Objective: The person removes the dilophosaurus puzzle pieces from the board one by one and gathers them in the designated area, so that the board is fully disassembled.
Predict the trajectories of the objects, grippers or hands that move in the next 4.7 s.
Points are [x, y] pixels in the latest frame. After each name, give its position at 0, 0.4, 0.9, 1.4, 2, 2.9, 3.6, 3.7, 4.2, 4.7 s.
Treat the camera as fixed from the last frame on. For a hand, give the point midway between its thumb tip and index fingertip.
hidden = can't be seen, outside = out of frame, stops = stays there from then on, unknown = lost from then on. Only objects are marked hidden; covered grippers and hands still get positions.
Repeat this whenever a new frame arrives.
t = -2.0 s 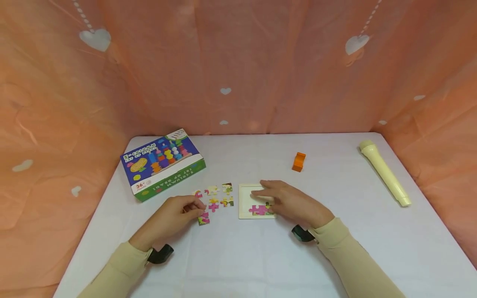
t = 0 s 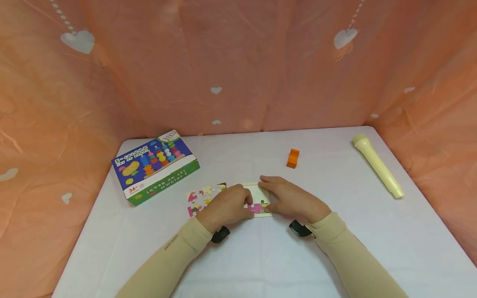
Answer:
pink puzzle piece with tabs: [256, 209] [255, 209] [256, 208] [255, 208] [229, 204] [212, 218] hidden hidden hidden hidden
left hand: [249, 211] [250, 211] [250, 210] [249, 205] [225, 201] [220, 202] [261, 206] [261, 206] [260, 202] [261, 201]

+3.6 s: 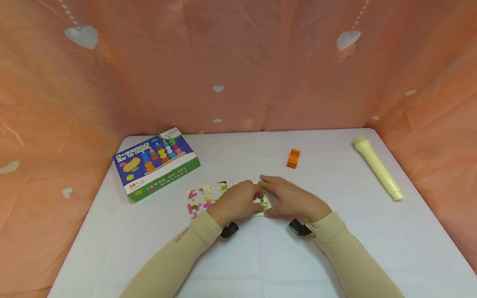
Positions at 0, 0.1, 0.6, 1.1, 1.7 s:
left hand: [260, 205] [260, 205] [260, 201] [260, 200] [252, 194]

